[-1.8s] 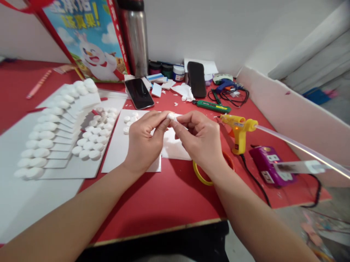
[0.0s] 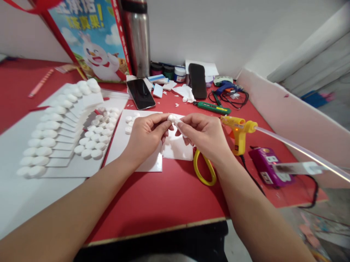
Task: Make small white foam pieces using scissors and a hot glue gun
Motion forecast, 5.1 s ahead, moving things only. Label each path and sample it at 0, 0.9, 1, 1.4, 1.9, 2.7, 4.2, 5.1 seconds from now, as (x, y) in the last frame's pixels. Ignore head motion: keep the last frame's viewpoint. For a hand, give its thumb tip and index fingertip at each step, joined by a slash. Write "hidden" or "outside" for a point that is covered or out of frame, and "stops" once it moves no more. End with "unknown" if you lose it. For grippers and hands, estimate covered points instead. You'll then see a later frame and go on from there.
right hand: (174, 122)/(177, 130) (181, 116)/(178, 122) (182, 115)/(177, 122) (182, 123)/(175, 121) (175, 125)/(178, 123) (175, 122)/(179, 129) (176, 125)/(176, 129) (172, 123)/(181, 125)

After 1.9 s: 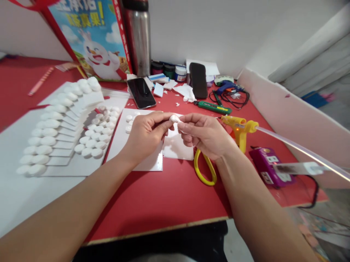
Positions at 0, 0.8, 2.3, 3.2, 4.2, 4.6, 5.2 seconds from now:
left hand: (175, 121)/(182, 122) (176, 120)/(182, 122) (178, 122)/(185, 119) (178, 119)/(181, 119) (177, 120)/(184, 120) (175, 120)/(181, 118) (179, 124)/(186, 115)
right hand: (176, 124)/(179, 122) (176, 121)/(181, 128) (177, 124)/(177, 128) (173, 122)/(183, 124) (179, 117)/(179, 124) (174, 121)/(179, 126) (178, 121)/(180, 131)

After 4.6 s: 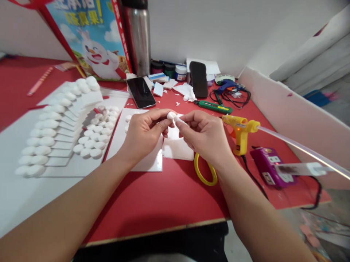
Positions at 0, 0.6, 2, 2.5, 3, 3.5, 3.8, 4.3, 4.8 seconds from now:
small white fabric-wrapped foam piece: (172, 116) (178, 117) (174, 122) (173, 121) (174, 123) (173, 124) (175, 123) (177, 121) (177, 121)
left hand: (175, 120)/(181, 118) (178, 124)/(185, 115) (179, 124)/(176, 121) (177, 124)/(175, 122) (179, 124)/(179, 120) (180, 126)/(179, 124) (182, 126)/(180, 121) (175, 121)/(182, 118) (178, 124)/(185, 118)
right hand: (173, 121)/(179, 126) (178, 121)/(179, 131) (182, 129)/(177, 130) (176, 130)/(174, 128) (176, 128)/(176, 127) (174, 124)/(176, 126) (176, 123)/(178, 124) stops

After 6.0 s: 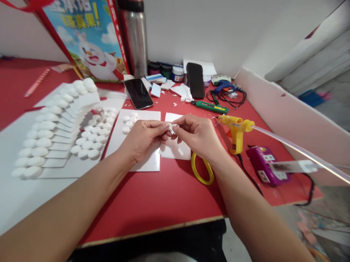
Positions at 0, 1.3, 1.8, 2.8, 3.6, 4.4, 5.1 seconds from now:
left hand: (173, 126)/(173, 130) (166, 132)/(177, 133) (173, 126)/(178, 126) (176, 128)/(173, 128) (178, 126)/(178, 121) (173, 123)/(171, 122) (178, 127)/(175, 126)
right hand: (171, 127)/(170, 129) (169, 129)/(172, 133) (173, 126)/(172, 130) (169, 126)/(176, 129) (175, 123)/(178, 124) (200, 104)/(200, 111) (230, 136)/(236, 139)

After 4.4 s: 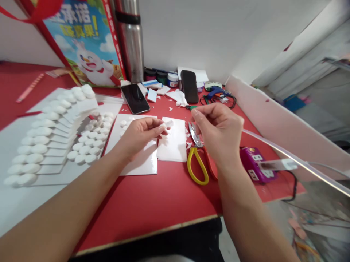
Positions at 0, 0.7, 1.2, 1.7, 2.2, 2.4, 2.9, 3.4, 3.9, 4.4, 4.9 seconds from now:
small white fabric-wrapped foam piece: (167, 126) (172, 129) (162, 121) (159, 117) (160, 119) (159, 119) (160, 118) stops
yellow hot glue gun: (227, 130) (228, 131) (225, 107) (198, 120) (193, 125) (193, 125) (193, 125) (193, 125) (195, 124) (195, 123) (200, 119)
left hand: (170, 127)/(168, 126) (174, 131)/(172, 130) (164, 121)/(162, 121) (162, 116)/(159, 117) (164, 119)/(162, 119) stops
right hand: (194, 110)/(194, 116) (222, 139)/(228, 141) (210, 118)/(207, 121) (188, 127)/(187, 141) (184, 132)/(189, 148) (183, 133)/(189, 149) (183, 133)/(190, 151) (183, 134)/(191, 152) (185, 132)/(192, 149) (185, 133)/(192, 148) (189, 127)/(191, 140)

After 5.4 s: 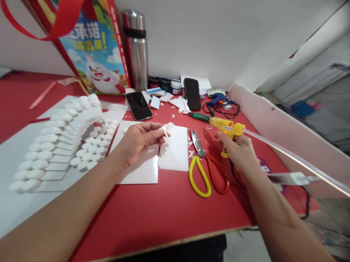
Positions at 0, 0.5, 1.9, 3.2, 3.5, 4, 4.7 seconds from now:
small white fabric-wrapped foam piece: (166, 129) (167, 130) (170, 134) (169, 136) stops
left hand: (167, 131)/(166, 130) (167, 132)/(165, 132) (171, 135)/(170, 133) (174, 139)/(168, 135) (174, 136)/(168, 134) (173, 137)/(166, 136) (172, 137)/(164, 138)
right hand: (216, 132)/(218, 140) (215, 141)/(225, 149) (178, 139)/(170, 132) (179, 142)/(167, 135) (178, 143)/(166, 135) (177, 144)/(166, 137) (173, 145)/(165, 137)

